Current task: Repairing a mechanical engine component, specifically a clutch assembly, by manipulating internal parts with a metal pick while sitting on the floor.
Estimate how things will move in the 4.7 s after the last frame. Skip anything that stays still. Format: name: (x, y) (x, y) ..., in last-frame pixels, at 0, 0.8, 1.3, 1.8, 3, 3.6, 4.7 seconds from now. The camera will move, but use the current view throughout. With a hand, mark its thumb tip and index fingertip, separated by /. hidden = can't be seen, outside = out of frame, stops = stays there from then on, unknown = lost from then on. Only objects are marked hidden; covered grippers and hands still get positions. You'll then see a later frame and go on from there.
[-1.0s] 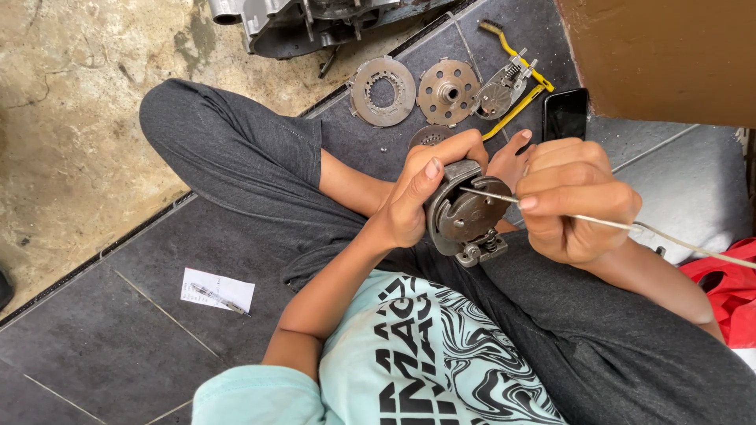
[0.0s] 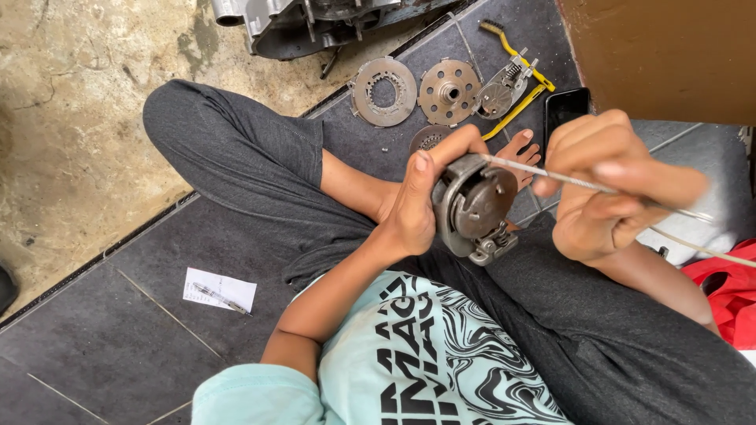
round metal clutch assembly: (475, 209) (475, 177) (480, 170) (487, 153) (507, 156) (488, 151) (472, 162)
thin metal pick: (597, 187) (521, 139) (528, 131) (536, 115) (564, 111) (531, 107) (500, 130)
left hand: (414, 156)/(480, 177) (404, 157)/(466, 144) (415, 179)/(457, 144) (429, 180)/(466, 125) (464, 193)/(476, 136) (445, 184)/(458, 110) (410, 128)/(474, 132)
right hand: (585, 199)/(566, 168) (450, 210)/(501, 132) (452, 197)/(510, 123) (457, 170)/(520, 115) (476, 201)/(547, 91) (466, 185)/(521, 100) (447, 194)/(486, 126)

